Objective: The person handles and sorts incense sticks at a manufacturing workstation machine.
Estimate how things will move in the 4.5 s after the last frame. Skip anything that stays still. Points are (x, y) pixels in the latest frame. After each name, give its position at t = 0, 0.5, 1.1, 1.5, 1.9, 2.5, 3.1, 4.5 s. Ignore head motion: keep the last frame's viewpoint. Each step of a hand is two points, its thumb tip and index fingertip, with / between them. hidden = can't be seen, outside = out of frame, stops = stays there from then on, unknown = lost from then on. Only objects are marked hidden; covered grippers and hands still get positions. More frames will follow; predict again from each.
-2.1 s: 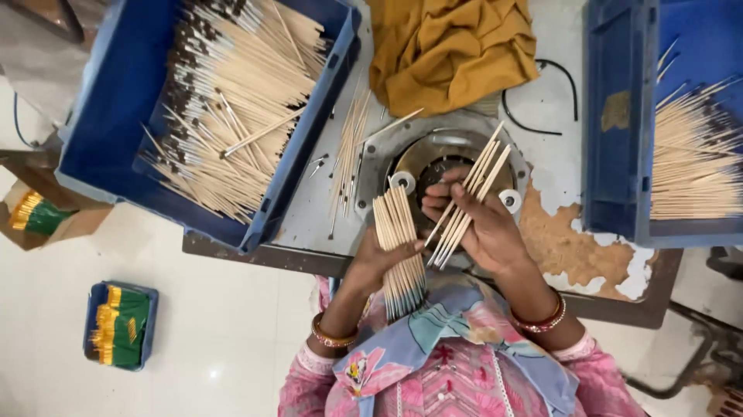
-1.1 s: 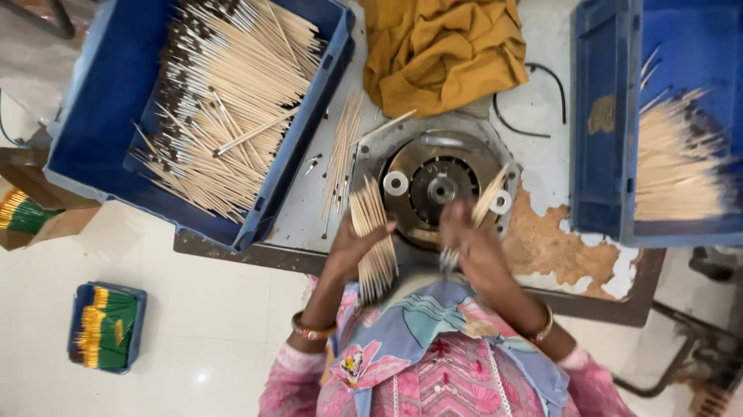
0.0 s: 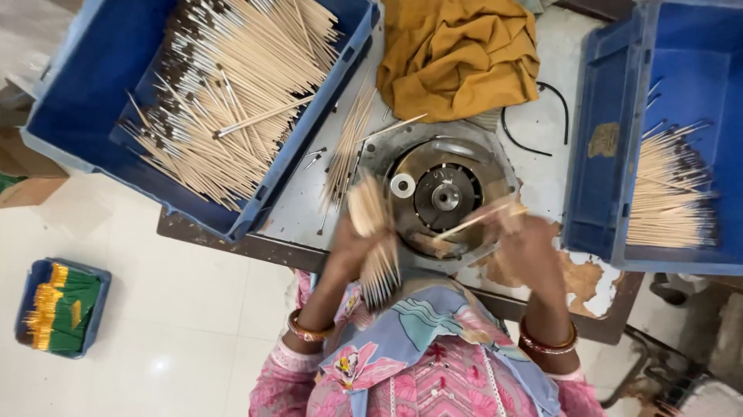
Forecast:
large bundle of wooden sticks: (375, 243) (364, 244) (369, 227) (364, 241) (371, 222) (386, 230) (367, 241) (362, 242)
small bundle of wooden sticks: (502, 215) (470, 207) (479, 202) (461, 196) (449, 171) (432, 216) (453, 196) (442, 177)
left hand: (389, 231)/(385, 215) (379, 230)/(377, 221) (393, 221)/(384, 200) (384, 236)/(378, 215) (394, 215)/(380, 199) (407, 236)/(403, 209) (389, 237)/(382, 213) (374, 230)/(374, 216)
right hand: (498, 229)/(493, 226) (473, 212)/(472, 199) (476, 236)/(474, 210) (456, 202)/(451, 188) (466, 200)/(460, 193) (437, 228)/(441, 213) (452, 206)/(449, 196) (460, 195)/(459, 183)

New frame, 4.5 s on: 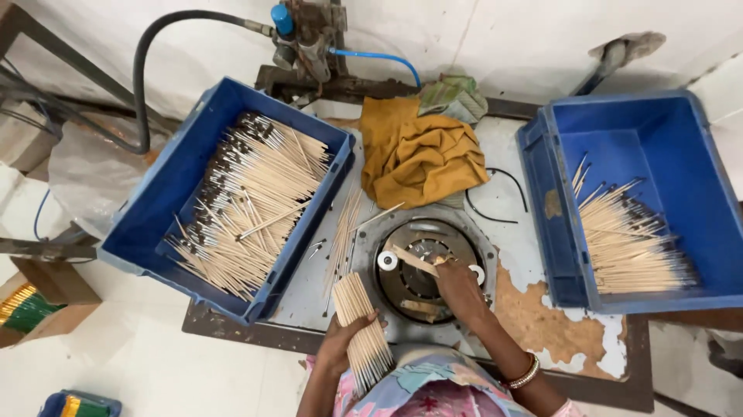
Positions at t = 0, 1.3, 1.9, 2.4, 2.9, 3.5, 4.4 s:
large bundle of wooden sticks: (362, 331) (360, 316) (378, 316) (361, 332) (365, 316) (377, 316) (364, 312)
small bundle of wooden sticks: (421, 264) (421, 258) (398, 302) (423, 261) (419, 258) (404, 295) (438, 258)
left hand: (370, 317)/(370, 307) (379, 304)/(373, 296) (396, 319)/(386, 294) (368, 316)/(365, 306) (385, 307)/(380, 298) (395, 315)/(389, 295) (382, 302)/(377, 289)
right hand: (439, 276)/(437, 267) (441, 277)/(441, 276) (411, 309)/(416, 298) (439, 273)/(437, 269) (440, 273)/(441, 274) (408, 306)/(414, 295) (435, 279)/(438, 270)

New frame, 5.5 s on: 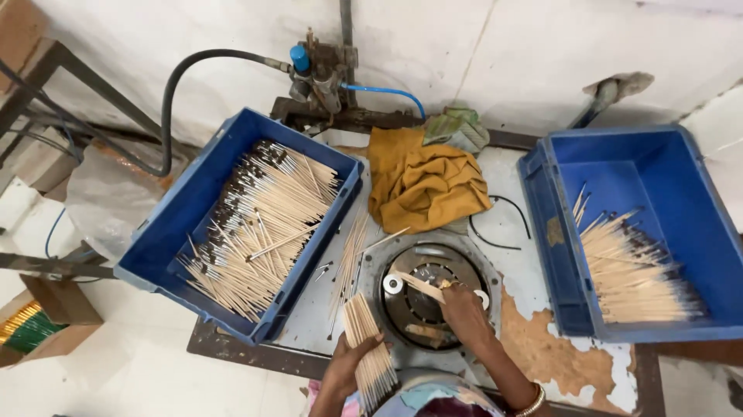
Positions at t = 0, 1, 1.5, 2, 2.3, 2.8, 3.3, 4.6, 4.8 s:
large bundle of wooden sticks: (368, 349) (372, 342) (369, 344) (376, 331) (370, 350) (377, 335) (368, 350) (373, 345) (366, 351)
small bundle of wooden sticks: (427, 290) (421, 306) (426, 296) (429, 310) (426, 297) (432, 306) (428, 292) stops
left hand: (378, 337)/(375, 330) (392, 339)/(385, 320) (385, 332)/(374, 322) (390, 332)/(384, 311) (378, 331)/(376, 325) (397, 332)/(390, 320) (381, 342)/(377, 329) (381, 324)/(375, 318) (376, 339)/(373, 332)
right hand: (445, 303)/(447, 298) (428, 317)/(430, 307) (444, 306)/(445, 297) (431, 329)/(424, 320) (442, 307)/(442, 292) (426, 323)/(426, 315) (434, 306)/(436, 297) (444, 304)/(445, 298) (437, 307)/(439, 298)

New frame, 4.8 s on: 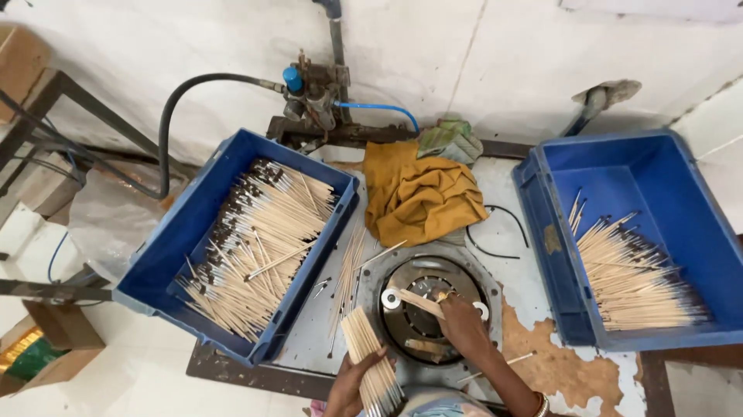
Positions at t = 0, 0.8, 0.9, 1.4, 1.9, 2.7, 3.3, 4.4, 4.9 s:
large bundle of wooden sticks: (370, 363) (368, 362) (371, 357) (373, 347) (379, 352) (398, 370) (401, 368) (379, 357) (388, 371)
small bundle of wooden sticks: (426, 305) (424, 301) (429, 299) (428, 298) (439, 306) (457, 315) (454, 318) (436, 295) (447, 314)
left hand: (380, 351)/(378, 343) (386, 350)/(376, 339) (390, 351)/(380, 338) (392, 339)/(382, 332) (401, 346)/(394, 332) (420, 366)/(414, 348) (423, 367)/(414, 349) (403, 354)/(393, 333) (408, 364)/(397, 348)
right hand: (441, 317)/(443, 307) (439, 313)/(442, 305) (434, 313)/(441, 309) (446, 307)/(441, 295) (423, 315)/(420, 309) (434, 321)/(430, 314) (428, 326)/(436, 327) (422, 312)/(418, 307) (428, 321)/(427, 317)

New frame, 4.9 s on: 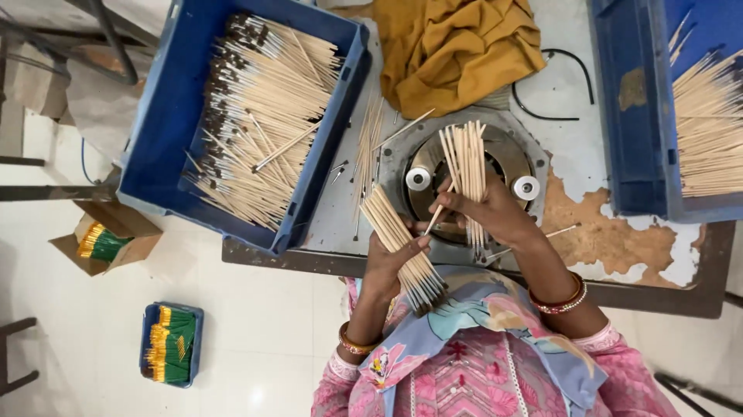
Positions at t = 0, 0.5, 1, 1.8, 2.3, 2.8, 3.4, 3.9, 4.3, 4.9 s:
large bundle of wooden sticks: (403, 248) (409, 231) (390, 235) (394, 238) (412, 242) (410, 245) (406, 242) (402, 236) (402, 234) (408, 235)
small bundle of wooden sticks: (469, 188) (504, 159) (715, 154) hidden hidden hidden hidden hidden hidden hidden
single wooden stick: (532, 242) (532, 242) (532, 242) (521, 241) (491, 176) (491, 185) (485, 189) (474, 211) (474, 198) hidden
left hand: (424, 241)/(412, 225) (425, 225)/(409, 213) (401, 225)/(394, 213) (412, 231)/(402, 216) (434, 243)/(426, 225) (433, 245)/(422, 224) (430, 233)/(417, 224) (413, 228)/(409, 216) (422, 236)/(415, 215) (417, 228)/(414, 218)
right hand: (445, 198)/(445, 192) (484, 177)/(482, 171) (696, 175)/(710, 151) (547, 248)/(540, 234) (480, 198)/(482, 190) (480, 203)/(481, 191) (482, 191)/(479, 189) (475, 224)/(463, 229) (498, 201)/(494, 200) (497, 188)/(481, 174)

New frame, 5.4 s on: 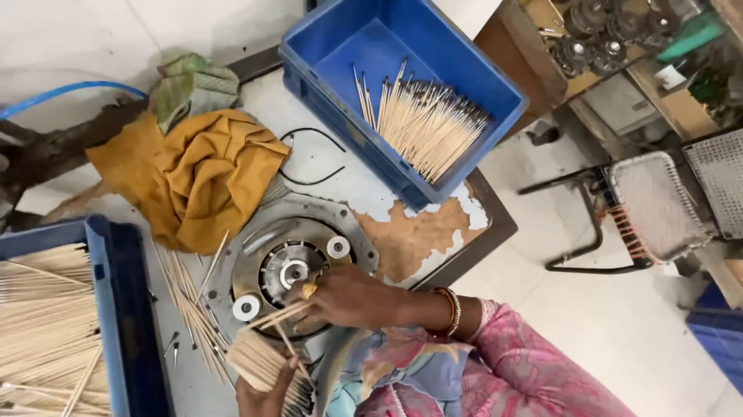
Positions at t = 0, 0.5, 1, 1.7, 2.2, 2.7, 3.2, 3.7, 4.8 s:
large bundle of wooden sticks: (273, 373) (250, 381) (277, 377) (266, 388) (258, 379) (279, 353) (257, 384) (271, 359) (264, 384)
thin bunch of a few wooden sticks: (287, 312) (320, 295) (310, 268) (292, 281) (288, 275) (302, 326) (294, 276) (301, 313) (291, 281)
left hand: (295, 362)/(285, 352) (265, 361)/(255, 356) (287, 365)/(274, 355) (270, 373)/(263, 361) (256, 362)/(258, 352) (297, 358)/(282, 340) (258, 366)/(255, 353) (287, 357)/(274, 343) (256, 365)/(251, 354)
right hand: (302, 326)/(295, 309) (322, 282)/(319, 272) (305, 292)/(297, 293) (303, 283)/(300, 276) (315, 270)/(312, 264) (307, 318)/(303, 312) (313, 277)/(306, 264) (320, 311)/(309, 304) (312, 276)/(313, 270)

